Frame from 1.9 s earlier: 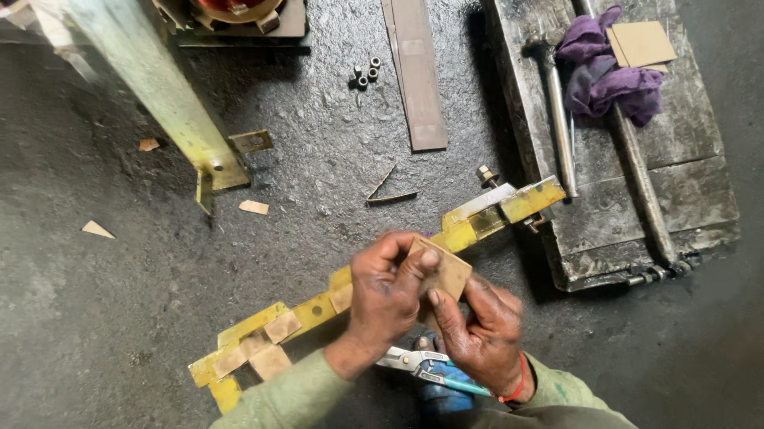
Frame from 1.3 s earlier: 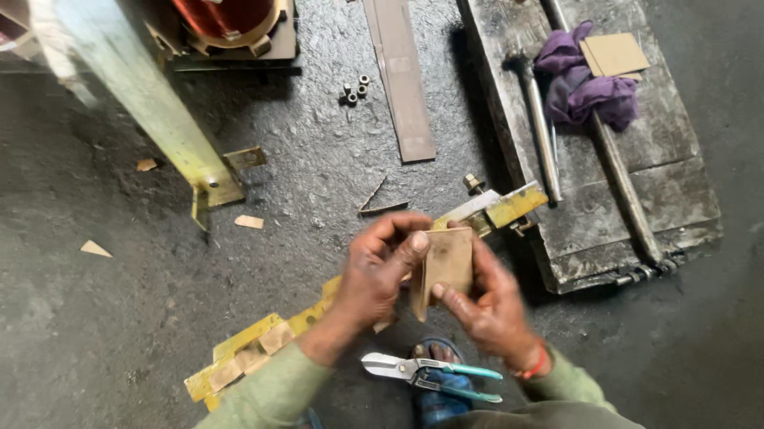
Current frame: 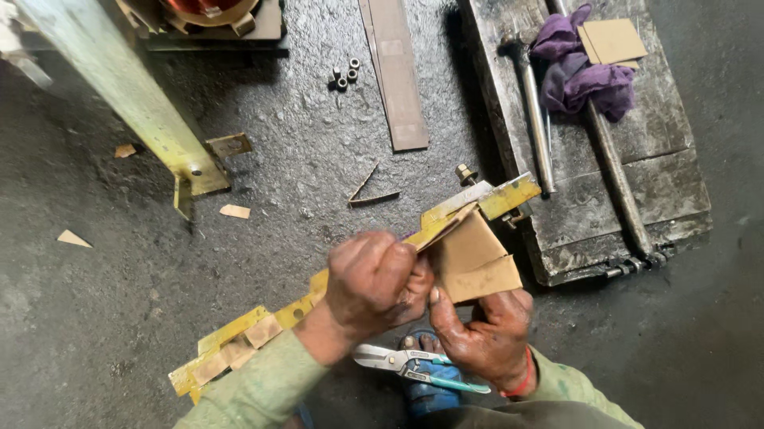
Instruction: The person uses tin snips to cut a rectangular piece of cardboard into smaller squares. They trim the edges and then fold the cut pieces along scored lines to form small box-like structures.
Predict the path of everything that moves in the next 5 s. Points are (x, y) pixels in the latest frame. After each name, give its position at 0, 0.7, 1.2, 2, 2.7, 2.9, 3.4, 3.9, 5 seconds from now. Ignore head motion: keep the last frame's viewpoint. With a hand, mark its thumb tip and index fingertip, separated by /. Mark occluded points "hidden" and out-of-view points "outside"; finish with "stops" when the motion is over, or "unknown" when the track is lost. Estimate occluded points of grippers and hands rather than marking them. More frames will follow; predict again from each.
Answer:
folded brown cardboard piece: (470, 256) (476, 253) (470, 270) (486, 294) (493, 248) (485, 236) (483, 237) (499, 243) (502, 245)
left hand: (418, 258)/(404, 261) (442, 269)/(423, 265) (436, 279)/(420, 272) (446, 286)/(463, 259) (472, 212)/(482, 205) (473, 216)/(480, 205) (476, 221)/(493, 217) (477, 236)/(493, 190) (477, 241)/(494, 186)
right hand: (440, 291)/(450, 276) (449, 279)/(450, 271) (451, 317)/(443, 301) (481, 332)/(518, 249) (484, 259)/(508, 217) (476, 254)/(492, 189) (455, 258)/(475, 190) (503, 260)/(550, 214) (486, 258)/(490, 257)

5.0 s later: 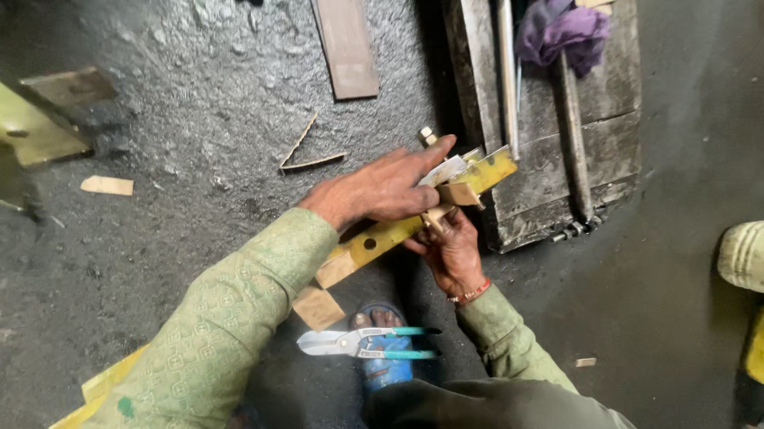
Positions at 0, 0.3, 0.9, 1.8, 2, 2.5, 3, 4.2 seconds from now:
folded brown cardboard piece: (449, 203) (444, 196) (455, 205) (443, 202) (444, 191) (457, 210) (479, 305) (399, 297)
left hand: (426, 200)/(445, 135) (422, 193)/(441, 128) (438, 206)/(460, 123) (420, 218)/(453, 156) (423, 207)/(439, 137) (445, 218)/(424, 197) (438, 317)/(451, 291) (400, 227)/(427, 240)
right hand: (430, 214)/(433, 213) (438, 219)/(439, 213) (480, 192)/(447, 207) (483, 183)/(440, 207) (467, 179)/(451, 211) (488, 180)/(481, 178) (544, 269)/(511, 235) (431, 339)/(440, 307)

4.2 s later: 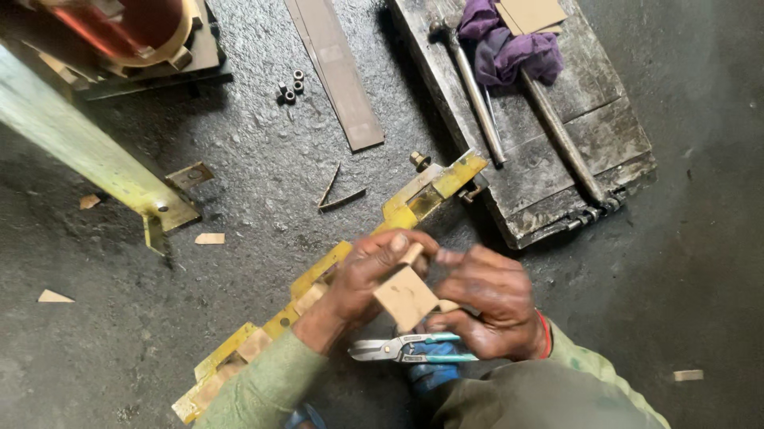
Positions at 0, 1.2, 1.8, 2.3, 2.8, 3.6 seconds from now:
folded brown cardboard piece: (408, 294) (421, 267) (432, 288) (442, 305) (422, 228) (428, 238)
left hand: (402, 240)/(430, 252) (440, 288)/(421, 243) (445, 295)/(429, 275) (450, 332)/(438, 281) (416, 254)/(405, 239) (412, 224)/(396, 214)
right hand: (435, 322)/(441, 299) (436, 279)/(435, 259) (462, 310)/(468, 279) (454, 336)/(461, 284) (445, 230)/(436, 217) (455, 242)/(427, 211)

